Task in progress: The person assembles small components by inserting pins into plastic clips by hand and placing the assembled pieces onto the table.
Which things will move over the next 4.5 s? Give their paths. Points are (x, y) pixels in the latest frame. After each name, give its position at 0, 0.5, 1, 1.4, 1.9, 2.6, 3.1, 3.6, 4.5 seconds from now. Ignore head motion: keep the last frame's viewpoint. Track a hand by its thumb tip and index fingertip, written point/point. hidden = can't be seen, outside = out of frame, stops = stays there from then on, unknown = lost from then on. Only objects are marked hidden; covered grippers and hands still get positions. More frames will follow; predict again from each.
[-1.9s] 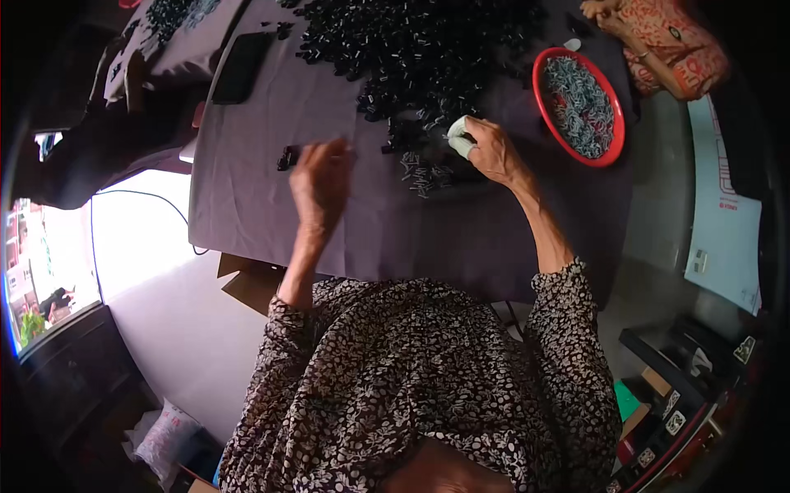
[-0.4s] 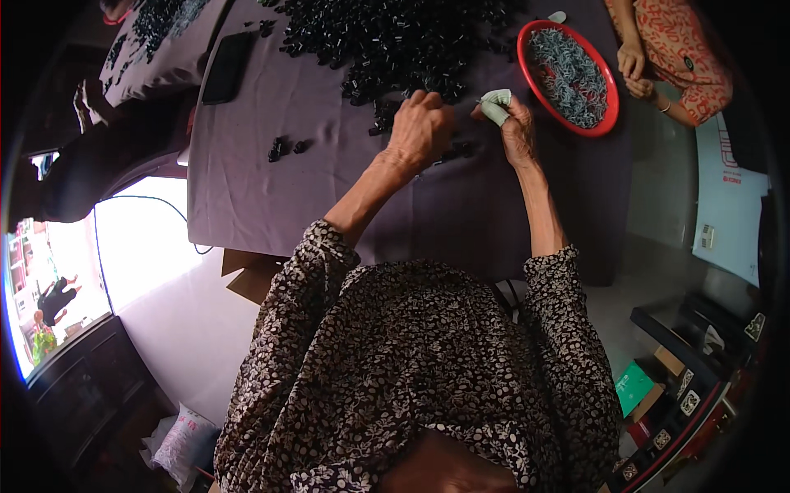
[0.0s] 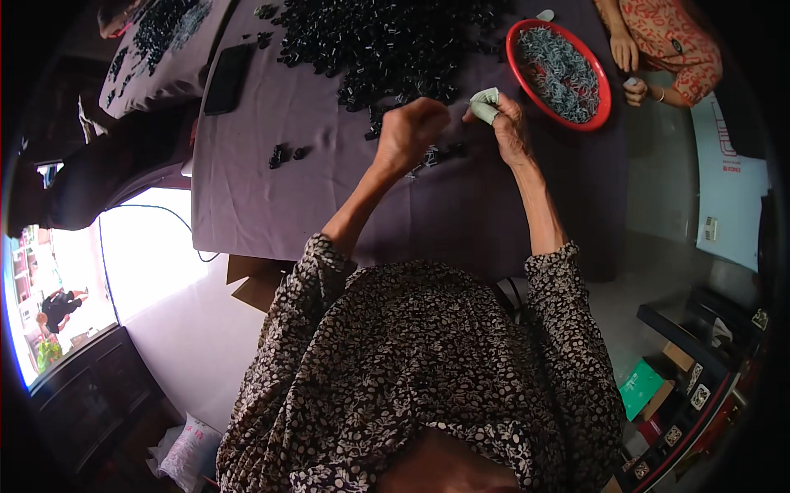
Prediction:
black plastic clip: (469, 107) (428, 121) (432, 140) (385, 143) (376, 127) (398, 123) (409, 127) (412, 127) (413, 138)
black plastic clip half: hidden hidden hidden hidden (406, 106) (413, 118) (417, 122) (420, 123) hidden
small gray pin: hidden (425, 121) (405, 132) (391, 141) (382, 125) (401, 121) hidden hidden hidden
left hand: (444, 119)/(444, 118) (421, 125)/(426, 118) (429, 144)/(431, 136) (382, 146)/(386, 141) (374, 132)/(379, 128) (393, 129)/(399, 121) (401, 133)/(407, 125) (403, 133)/(408, 124) (413, 142)/(419, 141)
right hand: (476, 106)/(470, 106) (451, 124)/(442, 113) (450, 143)/(443, 132) (409, 101)/(399, 94) (415, 109)/(411, 103) (430, 125)/(416, 111) (437, 124)/(417, 113) (439, 118)/(422, 108) (425, 137)/(418, 119)

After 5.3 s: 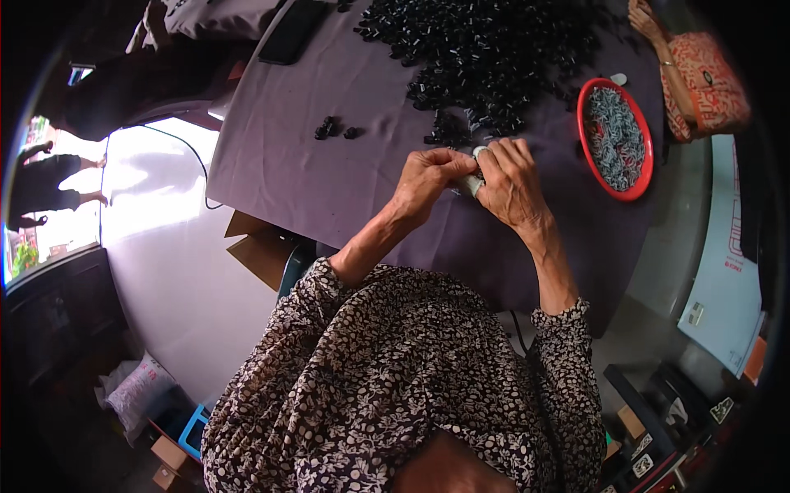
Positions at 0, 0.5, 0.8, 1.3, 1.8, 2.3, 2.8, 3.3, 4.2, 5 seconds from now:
black plastic clip: (475, 168) (487, 173) (489, 186) (347, 140) (352, 145) stops
black plastic clip: hidden hidden hidden hidden hidden hidden hidden hidden (487, 144) (493, 176)
left hand: (470, 160)/(474, 165) (485, 179)/(486, 184) (486, 190)/(488, 193) (348, 146)/(344, 133) (424, 168)/(426, 158) (453, 181)/(457, 171) (455, 157)/(457, 147) (461, 129)/(464, 123) (477, 147)/(484, 144) (485, 174)/(490, 170)
right hand: (484, 171)/(485, 164) (494, 179)/(497, 183) (493, 190)/(499, 194) (483, 127)/(479, 119) (481, 143)/(479, 139) (482, 154)/(487, 149) (485, 142)/(488, 138) (480, 141)/(487, 141) (495, 152)/(491, 136) (503, 176)/(501, 157)

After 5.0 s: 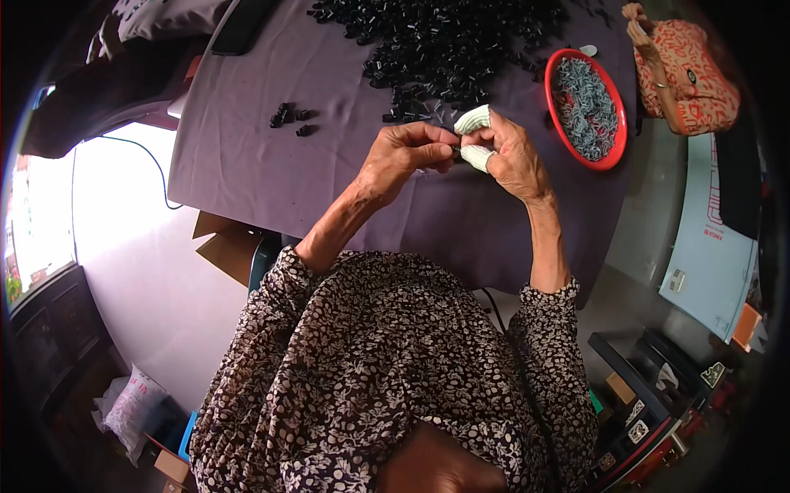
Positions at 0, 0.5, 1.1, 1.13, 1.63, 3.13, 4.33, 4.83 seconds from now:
black plastic clip: (457, 150) (453, 160) (415, 135) (415, 136) (412, 117) (448, 92) (470, 78) (483, 89)
black plastic clip half: hidden hidden hidden hidden (452, 113) (454, 97) (482, 84) (491, 88)
small gray pin: hidden hidden hidden hidden (413, 116) hidden (464, 76) (479, 88)
left hand: (447, 148)/(453, 144) (449, 167)/(452, 163) (410, 141)/(412, 138) (408, 138)/(410, 135) (405, 121)/(408, 120) (443, 92)/(445, 87) (456, 79)/(458, 75) (472, 93)/(474, 88)
right hand: (467, 149)/(464, 130) (462, 165)/(459, 147) (449, 130)/(446, 124) (448, 130)/(446, 124) (459, 118)/(456, 109) (467, 110)/(464, 92) (489, 97)/(488, 76) (501, 99)/(498, 77)

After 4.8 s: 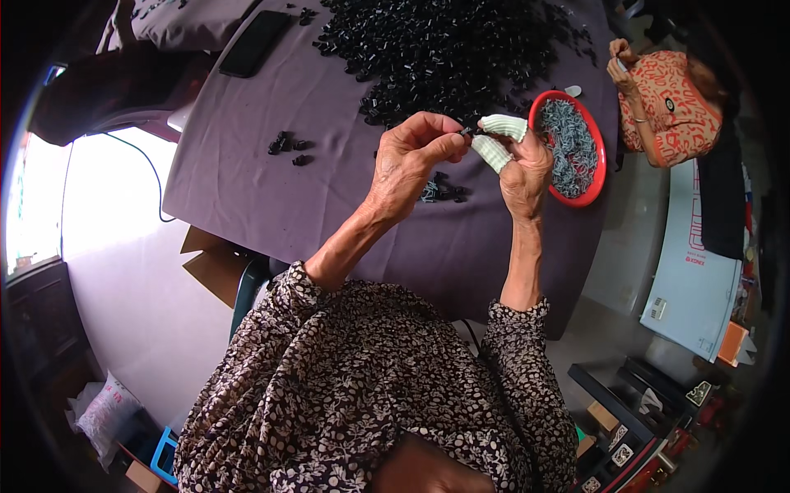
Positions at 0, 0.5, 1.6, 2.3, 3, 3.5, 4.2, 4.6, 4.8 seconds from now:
black plastic clip: (469, 132) (465, 136) (449, 137) (440, 188) hidden hidden hidden (306, 146) (306, 146)
left hand: (459, 135)/(461, 131) (459, 142)/(460, 136) (444, 137)/(446, 141) (431, 187)/(432, 189) (436, 200)/(437, 203) (434, 196)/(435, 198) (301, 146)/(298, 134) (398, 170)/(400, 162) (439, 171)/(439, 161)
right hand: (485, 141)/(484, 120) (488, 140)/(477, 119) (456, 154)/(462, 129) (443, 194)/(446, 190) (444, 204)/(452, 204) (436, 202)/(450, 201) (454, 152)/(445, 148) (456, 154)/(455, 146) (465, 163)/(460, 157)

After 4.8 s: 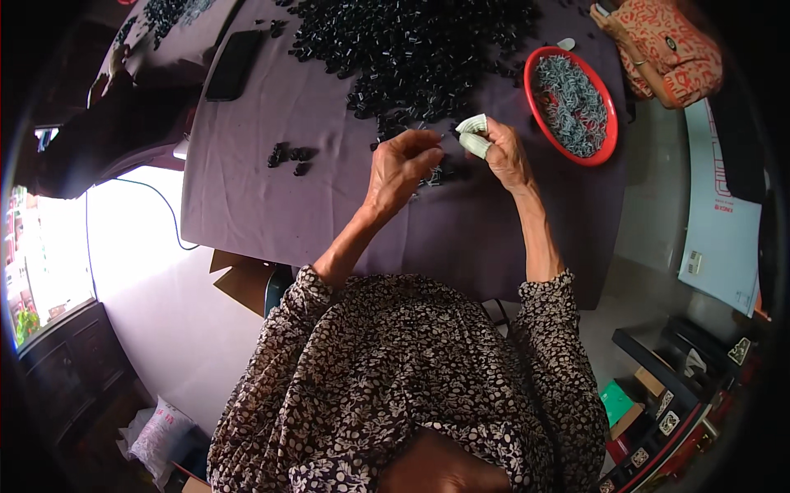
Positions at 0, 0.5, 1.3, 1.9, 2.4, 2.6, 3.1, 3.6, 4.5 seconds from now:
black plastic clip: (456, 132) (446, 138) (431, 137) (440, 147) (428, 171) (400, 152) (379, 146) (393, 127) (427, 84)
black plastic clip half: hidden hidden hidden hidden hidden hidden hidden (411, 120) (433, 87)
small gray pin: (441, 143) (435, 138) hidden hidden (427, 167) (400, 150) (379, 146) hidden hidden
left hand: (440, 153)/(438, 143) (425, 134)/(427, 133) (426, 142)/(431, 131) (429, 162)/(434, 150) (418, 173)/(423, 168) (395, 157)/(398, 151) (372, 152)/(377, 147) unknown
right hand: (466, 140)/(459, 134) (456, 136)/(451, 129) (456, 136)/(448, 124) (452, 153)/(442, 130) (476, 134)/(474, 126) (471, 123)/(465, 113) (462, 130)/(460, 123) (417, 121)/(418, 116) (446, 97)/(444, 79)

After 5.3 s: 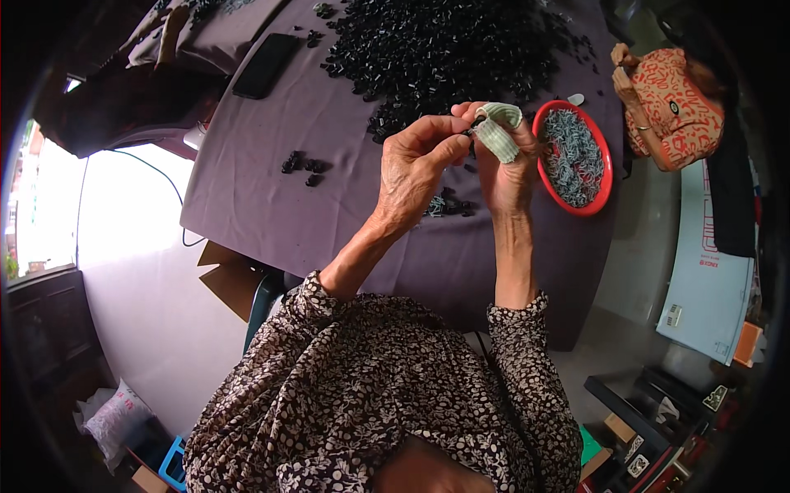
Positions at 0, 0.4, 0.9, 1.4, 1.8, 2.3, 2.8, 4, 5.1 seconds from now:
black plastic clip: (472, 128) (469, 128) (466, 131) (463, 138) (460, 144) (463, 175) (458, 208) (310, 176) (312, 181)
left hand: (465, 139)/(468, 127) (464, 139)/(467, 125) (461, 141)/(463, 128) (459, 145)/(461, 141) (454, 143)/(457, 145) (464, 172)/(465, 177) (455, 211)/(456, 214) (309, 180)/(305, 171) (440, 197)/(440, 204)
right hand: (495, 123)/(480, 114) (487, 131)/(476, 118) (481, 136)/(475, 125) (472, 140)/(471, 129) (477, 161)/(472, 134) (469, 182)/(474, 174) (468, 213)/(470, 210) (455, 170)/(451, 161) (454, 210)/(455, 200)

